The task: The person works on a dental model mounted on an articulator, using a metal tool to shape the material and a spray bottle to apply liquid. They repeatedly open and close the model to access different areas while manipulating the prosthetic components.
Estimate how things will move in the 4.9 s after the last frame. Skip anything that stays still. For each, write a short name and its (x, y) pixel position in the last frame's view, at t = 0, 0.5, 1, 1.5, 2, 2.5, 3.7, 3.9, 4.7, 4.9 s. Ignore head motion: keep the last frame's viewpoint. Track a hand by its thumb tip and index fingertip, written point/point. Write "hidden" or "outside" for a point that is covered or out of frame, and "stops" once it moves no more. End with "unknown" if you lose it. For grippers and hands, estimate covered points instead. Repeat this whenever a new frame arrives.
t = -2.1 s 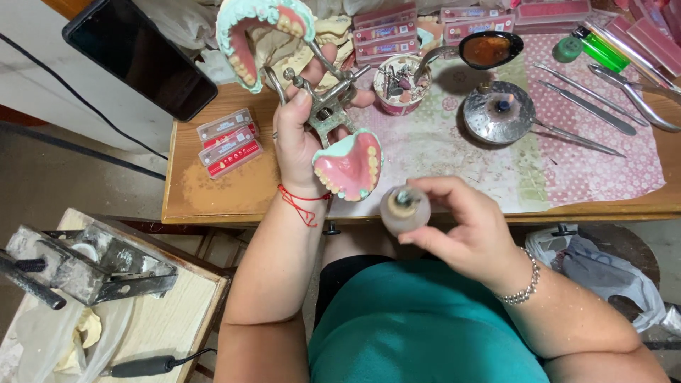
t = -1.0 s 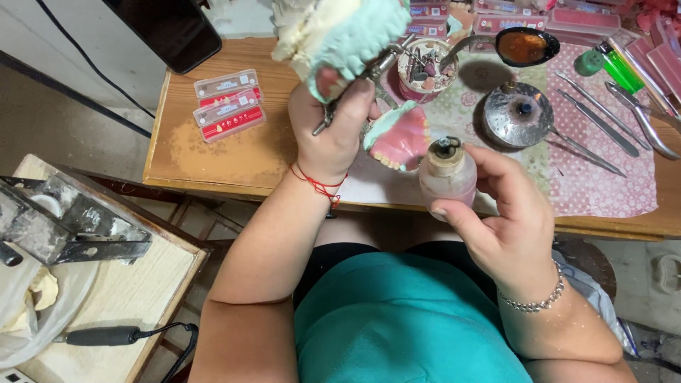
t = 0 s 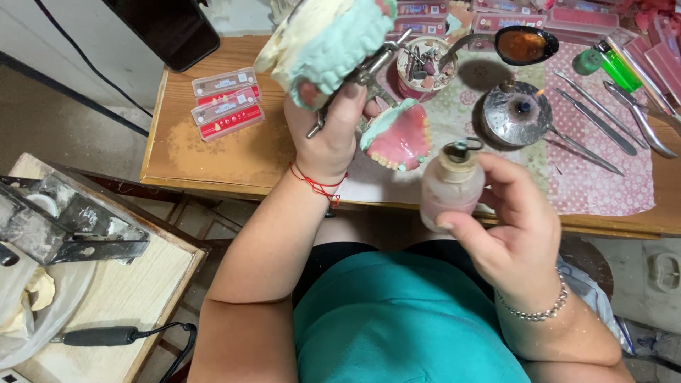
articulator with dental models: (356, 80) (345, 84) (328, 86) (325, 77) (339, 61) (350, 59) (323, 139) (326, 147) (355, 151) (356, 150)
translucent plastic torch bottle: (452, 188) (443, 195) (455, 193) (449, 199) (431, 195) (421, 197) outside outside hidden hidden
slim metal wax carver: (600, 110) (600, 110) (600, 110) (600, 110) (600, 110) (600, 110) (600, 110) (600, 110) (563, 171) (515, 162)
left hand: (357, 84)/(359, 75) (351, 95)/(314, 45) (322, 93)/(305, 42) (325, 83)/(311, 31) (341, 71)/(343, 81) (351, 61)/(359, 66) (335, 159)/(312, 104) (345, 159)/(317, 113) (370, 159)/(335, 123) (341, 135)/(331, 120)
right hand: (442, 219)/(474, 161) (434, 220)/(461, 169) (443, 220)/(478, 171) (436, 232)/(475, 175) (417, 222)/(457, 171) (403, 222)/(441, 177) outside (658, 129)/(654, 123) (479, 165)/(499, 163) (439, 162)/(453, 161)

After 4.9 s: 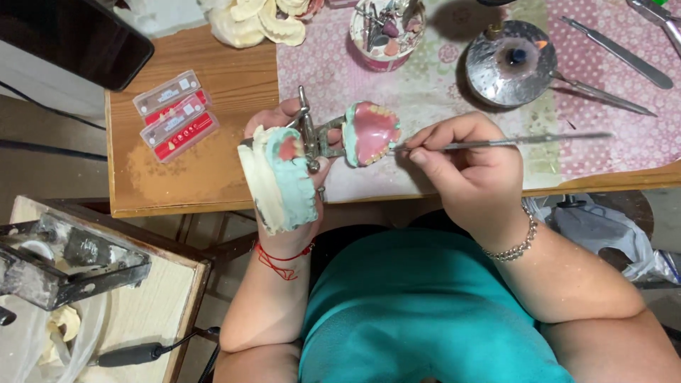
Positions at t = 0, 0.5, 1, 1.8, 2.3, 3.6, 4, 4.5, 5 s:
slim metal wax carver: (505, 141) (492, 148) (492, 148) (490, 152) (492, 151) outside outside outside (620, 24)
left hand: (291, 143)/(279, 125) (295, 136)/(285, 116) (295, 136)/(284, 116) (293, 139)/(284, 116) (291, 141)/(283, 116) (324, 154)/(284, 115) (323, 155)/(284, 120) (321, 156)/(279, 124) (330, 182)/(281, 125)
right hand: (416, 151)/(431, 148) (411, 150)/(423, 150) (409, 150)/(422, 151) (411, 152)/(421, 155) (412, 152)/(426, 154) outside outside outside (577, 112)/(571, 105)

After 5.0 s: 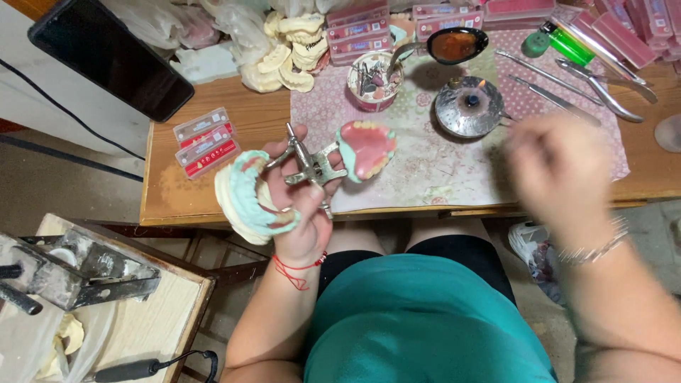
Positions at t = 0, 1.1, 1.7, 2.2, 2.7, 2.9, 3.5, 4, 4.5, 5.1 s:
articulator with dental models: (306, 172) (385, 165) (361, 166) (356, 140) (361, 163) (351, 165) (347, 169) (338, 169) stops
translucent plastic torch bottle: (669, 133) (669, 133) (669, 133) outside (432, 202) (439, 197) (422, 205) (432, 206) (427, 207) (442, 201)
left hand: (325, 188)/(289, 146) (352, 200)/(323, 198) (361, 151)/(381, 123) (350, 150)/(343, 80) (360, 156)/(338, 91) (354, 156)/(329, 93) (347, 146)/(322, 98) (321, 141)/(314, 96) (317, 245)/(320, 95) (323, 243)/(322, 94)
right hand: (516, 142)/(511, 138) (427, 284)/(437, 174) (546, 197)/(625, 162) (650, 141)/outside (419, 236)/(437, 178) (423, 229)/(442, 177) (407, 235)/(427, 181) (417, 233)/(437, 185) (411, 237)/(432, 181) (427, 227)/(444, 180)

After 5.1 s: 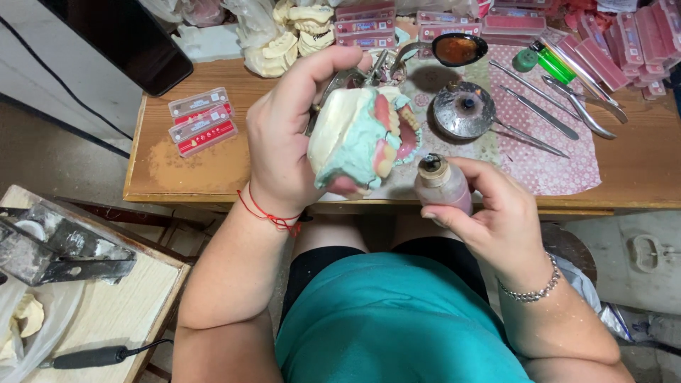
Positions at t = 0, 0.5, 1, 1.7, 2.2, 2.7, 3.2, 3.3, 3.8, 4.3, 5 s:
articulator with dental models: (364, 130) (357, 108) (354, 109) (359, 108) (364, 112) (364, 108) (364, 112) (364, 115) (341, 127) (330, 123) (343, 104)
translucent plastic torch bottle: (442, 187) (440, 187) (429, 184) (416, 195) (414, 177) (418, 202) (421, 176) (420, 178) (425, 184) (426, 201) (428, 177)
left hand: (347, 196)/(348, 57) (355, 98)/(356, 56) (359, 71)/(358, 82) (367, 97)/(376, 77) (364, 101)/(353, 95) (355, 102)/(354, 95) (364, 112)/(386, 85) (370, 110)/(386, 81) (350, 113)/(365, 95) (276, 102)/(359, 72) (352, 90)/(344, 82)
right hand: (426, 211)/(445, 166) (424, 216)/(440, 167) (417, 214)/(431, 164) (413, 227)/(419, 171) (409, 206)/(419, 153) (421, 232)/(420, 179) (419, 208)/(425, 154) (418, 208)/(424, 157) (420, 212)/(424, 163) (414, 232)/(417, 178) (411, 212)/(429, 151)

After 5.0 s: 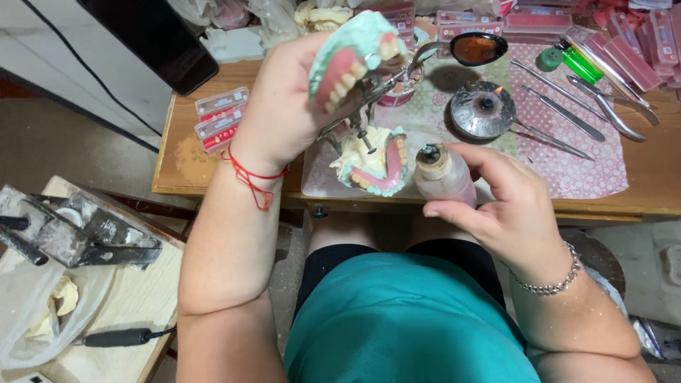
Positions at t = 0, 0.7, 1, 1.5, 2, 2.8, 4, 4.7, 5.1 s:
articulator with dental models: (362, 104) (353, 100) (353, 100) (350, 107) (350, 114) (345, 111) (369, 117) (401, 120) (397, 123)
translucent plastic torch bottle: (444, 178) (444, 196) (433, 210) (430, 206) (450, 188) (449, 199) outside (678, 145) (678, 145)
double-ended metal wax spatula: (553, 140) (553, 140) (553, 140) (553, 140) (553, 140) (553, 140) (553, 140) (541, 131) (550, 141)
left hand: (370, 91)/(363, 83) (362, 87)/(364, 63) (369, 85)/(368, 63) (313, 109)/(369, 47) (302, 131)/(367, 48) (294, 136)/(362, 43) (347, 98)/(371, 71) (401, 103)/(384, 91) (389, 124)/(386, 94)
right hand: (427, 212)/(447, 152) (428, 229)/(445, 173) (421, 242)/(434, 187) (418, 240)/(431, 182) (432, 222)/(458, 162) (434, 230)/(455, 175) outside (563, 148)/(559, 151) (570, 146)/(561, 144)

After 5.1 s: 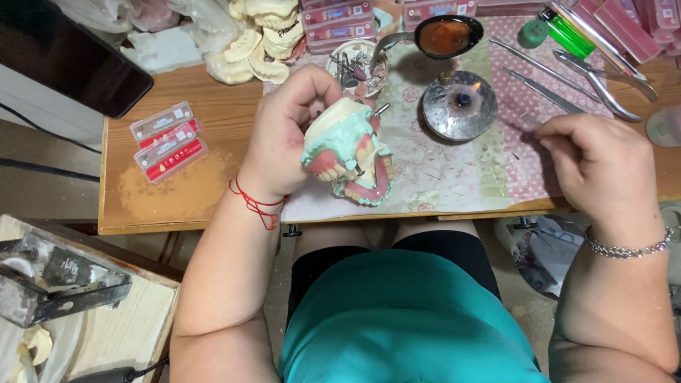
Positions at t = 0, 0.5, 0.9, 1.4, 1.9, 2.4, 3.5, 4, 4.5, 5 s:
double-ended metal wax spatula: (534, 134) (565, 109) (562, 102) (559, 105) (559, 107) (557, 108) (459, 158) (452, 157) (457, 154) (448, 159)
left hand: (333, 163)/(336, 111) (324, 142)/(330, 107) (333, 148)/(331, 110) (341, 151)/(333, 113) (340, 151)/(334, 115) (339, 152)/(334, 118) (352, 158)/(338, 114) (362, 159)/(338, 116) (354, 159)/(336, 117) (352, 159)/(335, 117)
right hand: (556, 137)/(546, 135) (534, 98)/(527, 88) (552, 100)/(528, 92) (548, 101)/(529, 95) (545, 103)/(530, 97) (545, 104)/(531, 97) (466, 158)/(461, 152) (458, 157)/(453, 152) (467, 154)/(462, 150) (454, 160)/(447, 154)

